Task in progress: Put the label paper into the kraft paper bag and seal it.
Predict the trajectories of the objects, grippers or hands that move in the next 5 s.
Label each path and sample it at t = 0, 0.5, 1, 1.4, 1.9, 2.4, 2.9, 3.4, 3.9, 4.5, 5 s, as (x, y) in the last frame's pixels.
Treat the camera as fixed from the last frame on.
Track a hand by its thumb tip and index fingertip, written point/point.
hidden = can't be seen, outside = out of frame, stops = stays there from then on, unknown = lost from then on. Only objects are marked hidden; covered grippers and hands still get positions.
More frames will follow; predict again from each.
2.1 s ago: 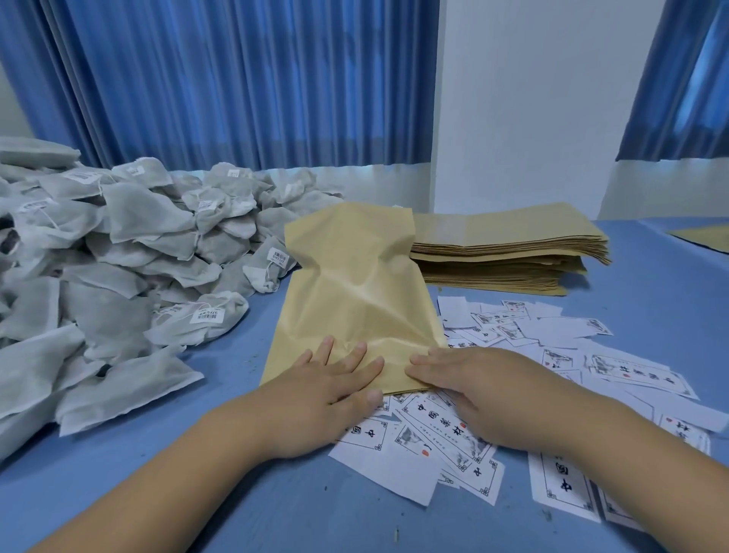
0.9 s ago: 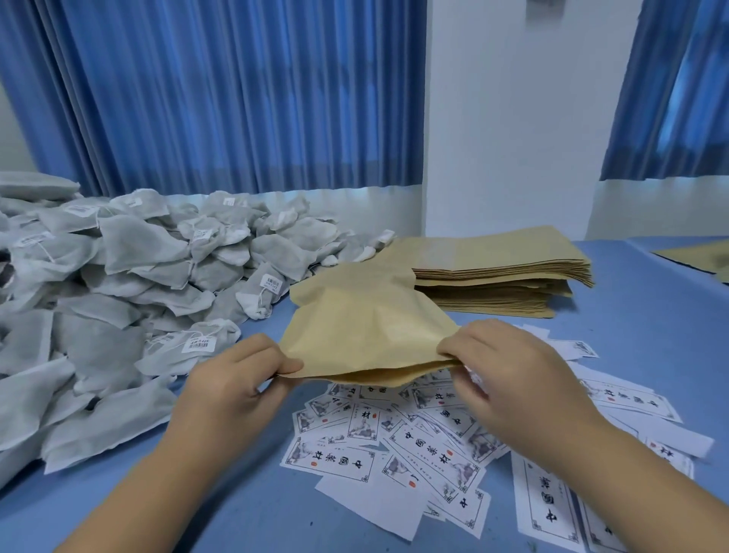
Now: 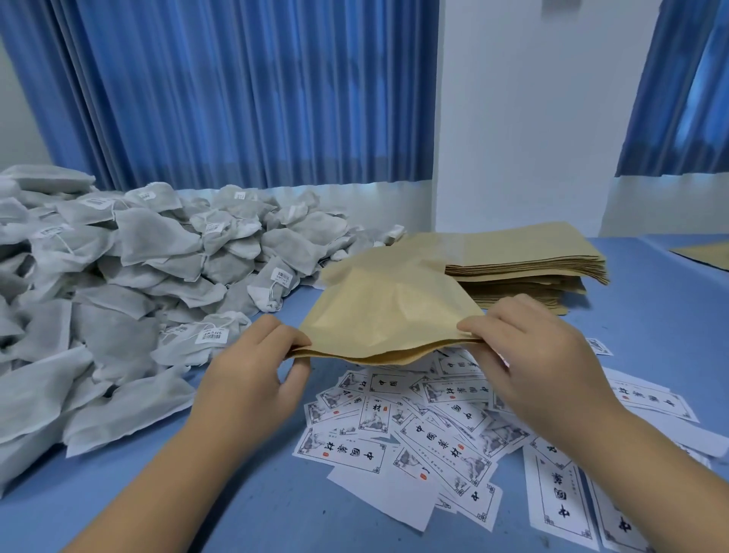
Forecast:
kraft paper bag with window: (385, 306) (429, 288) (437, 296) (441, 293) (439, 295) (430, 299) (402, 250) (300, 236) (407, 279) (473, 301) (469, 314)
left hand: (295, 350)/(303, 347) (340, 310)/(358, 309) (359, 339)/(373, 328) (382, 341)/(386, 336) (397, 350)/(399, 343) (424, 345)/(422, 346) (358, 277)/(370, 273) (261, 247)/(265, 234) (343, 297)/(350, 301) (336, 266)/(371, 287) (347, 280)/(354, 285)
right hand: (477, 343)/(470, 334) (511, 326)/(506, 317) (507, 346)/(490, 334) (505, 347)/(497, 338) (485, 350)/(479, 345) (476, 339)/(469, 344) (474, 317)/(489, 268) (359, 288)/(343, 308) (471, 270)/(459, 262) (540, 294)/(521, 273) (562, 303)/(560, 320)

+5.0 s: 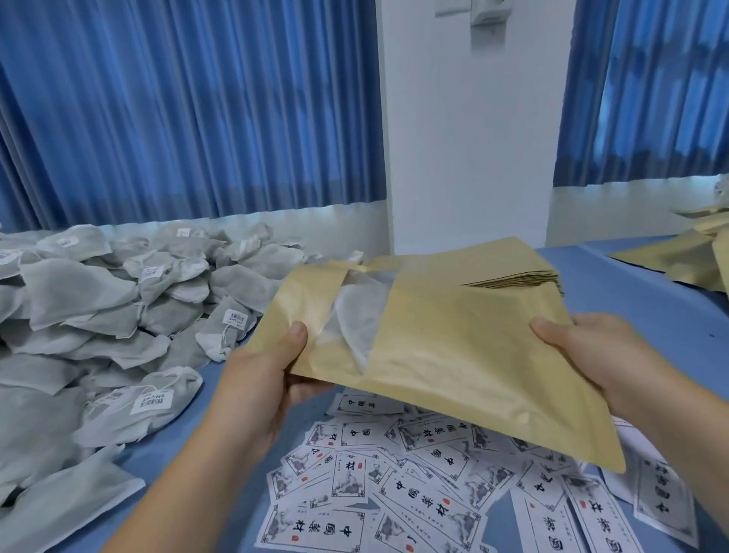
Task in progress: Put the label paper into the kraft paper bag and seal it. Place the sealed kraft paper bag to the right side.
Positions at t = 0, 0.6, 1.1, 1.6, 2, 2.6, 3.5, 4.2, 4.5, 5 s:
kraft paper bag with window: (439, 348) (441, 387) (443, 392) (495, 330) (720, 316) outside outside outside stops
left hand: (305, 325)/(314, 328) (292, 325)/(317, 351) (309, 353)/(314, 367) (344, 314)/(361, 307) (535, 306)/(548, 297) outside outside outside outside (707, 301)/(712, 303)
right hand: (527, 326)/(527, 342) (526, 315)/(515, 321) (526, 315)/(517, 330) (588, 335)/(574, 326) outside outside outside outside outside outside/(719, 306)

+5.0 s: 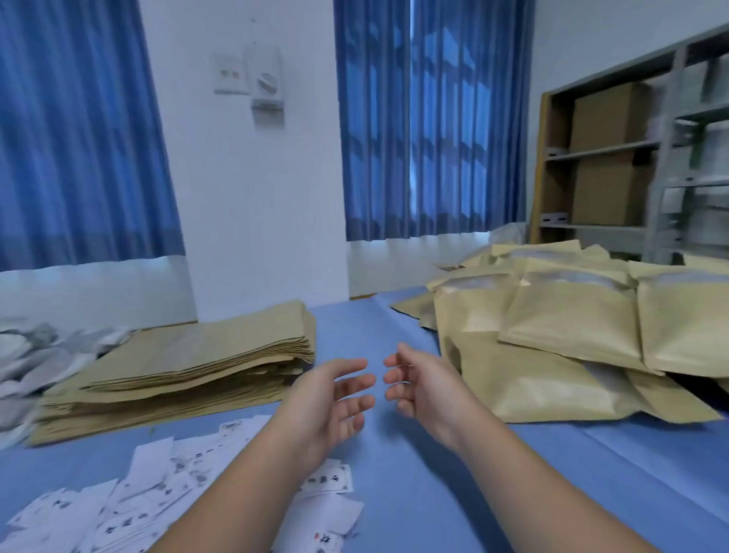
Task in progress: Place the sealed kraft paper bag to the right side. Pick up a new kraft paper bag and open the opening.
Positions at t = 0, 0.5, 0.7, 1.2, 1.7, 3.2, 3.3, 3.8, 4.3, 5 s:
kraft paper bag with window: (199, 345) (199, 345) (199, 345) (196, 351) (163, 365) (107, 404) (111, 403) (112, 394) (122, 407) (95, 406)
left hand: (363, 366)/(371, 366) outside outside outside/(15, 457) (19, 407)/(85, 412) (25, 414)/(72, 411) (25, 415)/(73, 411) (62, 437)/(79, 424) (53, 438)/(79, 431) (22, 469)/(15, 460)
right hand: (399, 346)/(387, 364) (181, 389)/(172, 399) (127, 401)/(138, 380) (192, 378)/(193, 378) (90, 356)/(97, 369) (4, 453)/(7, 433) (16, 444)/(22, 425) (42, 423)/(34, 438) (5, 424)/(16, 432) (2, 435)/outside

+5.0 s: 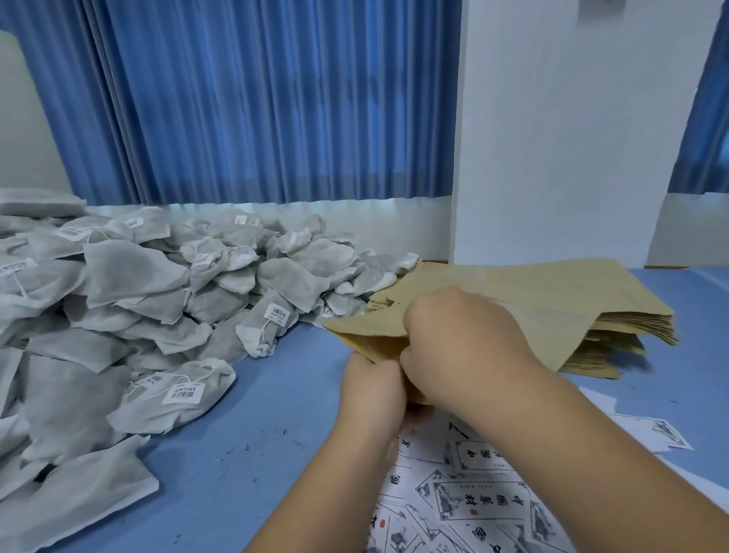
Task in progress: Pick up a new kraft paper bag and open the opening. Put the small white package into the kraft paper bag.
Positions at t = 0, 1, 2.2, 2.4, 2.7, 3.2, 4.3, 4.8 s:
kraft paper bag with window: (478, 331) (490, 360) (502, 347) (506, 346) (512, 339) (507, 333) (489, 330) (484, 315)
small white package: (174, 396) (174, 396) (293, 347) (304, 358) (317, 310) (358, 367) (394, 324) (398, 325)
left hand: (410, 366)/(416, 359) (337, 309)/(351, 324) (311, 348)/(291, 350) (318, 360)/(302, 357) (327, 322)/(342, 299) (379, 375)/(369, 355) (363, 293)/(373, 284) (248, 266)/(235, 245)
right hand: (423, 335)/(428, 340) (435, 312)/(421, 324) (418, 326)/(408, 318) (430, 324)/(416, 322) (433, 319)/(421, 316) (427, 317)/(415, 320) (418, 298)/(394, 294) (415, 306)/(394, 302)

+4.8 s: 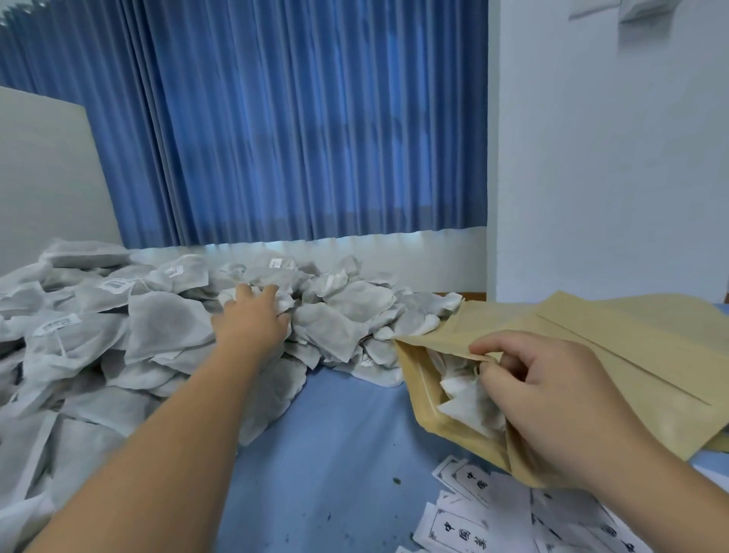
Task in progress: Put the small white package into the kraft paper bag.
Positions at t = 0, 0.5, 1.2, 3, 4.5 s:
kraft paper bag with window: (575, 382) (579, 384) (629, 381) (547, 425) (572, 433)
small white package: (256, 299) (290, 293) (477, 387) hidden (490, 451)
small white package: (328, 330) (328, 330) (328, 330) (328, 330) (342, 352)
left hand: (285, 313)/(271, 291) (277, 302)/(281, 287) (444, 437)/(445, 399) (513, 445)/(522, 459) (359, 408)/(350, 348)
right hand: (481, 367)/(459, 364) (480, 372)/(457, 370) (500, 340)/(489, 350) (480, 360)/(452, 341) (491, 353)/(471, 339)

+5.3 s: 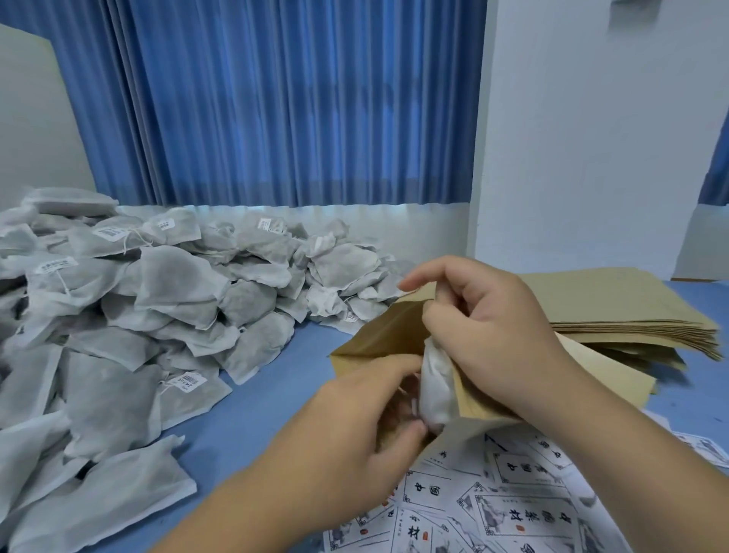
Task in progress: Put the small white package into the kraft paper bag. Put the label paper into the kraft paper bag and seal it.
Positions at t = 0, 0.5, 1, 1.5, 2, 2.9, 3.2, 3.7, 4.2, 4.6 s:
kraft paper bag with window: (496, 371) (485, 309) (471, 327) (483, 322) (482, 319) (445, 347) (444, 347) (444, 349) (509, 369) (560, 436)
small white package: (436, 385) (432, 348) (455, 327) (471, 312) (466, 313) (427, 340) (426, 340) (427, 344) (495, 393) (568, 471)
white printed label paper: (465, 456) (465, 456) (465, 456) (465, 456) (464, 431) hidden hidden (437, 381) (500, 431) (562, 498)
left hand: (428, 420)/(445, 382) (417, 355)/(418, 330) (453, 333)/(457, 300) (487, 400)/(463, 422) (448, 438)/(450, 422) (442, 376)/(442, 369) (442, 376)/(448, 369) (378, 336)/(363, 281) (438, 371)/(462, 331) (490, 441)/(518, 386)
right hand: (429, 308)/(396, 294) (411, 288)/(377, 265) (448, 277)/(428, 252) (479, 275)/(472, 269) (477, 281)/(472, 279) (425, 302)/(422, 299) (424, 306)/(420, 304) (432, 303)/(426, 299) (567, 360)/(563, 335) outside

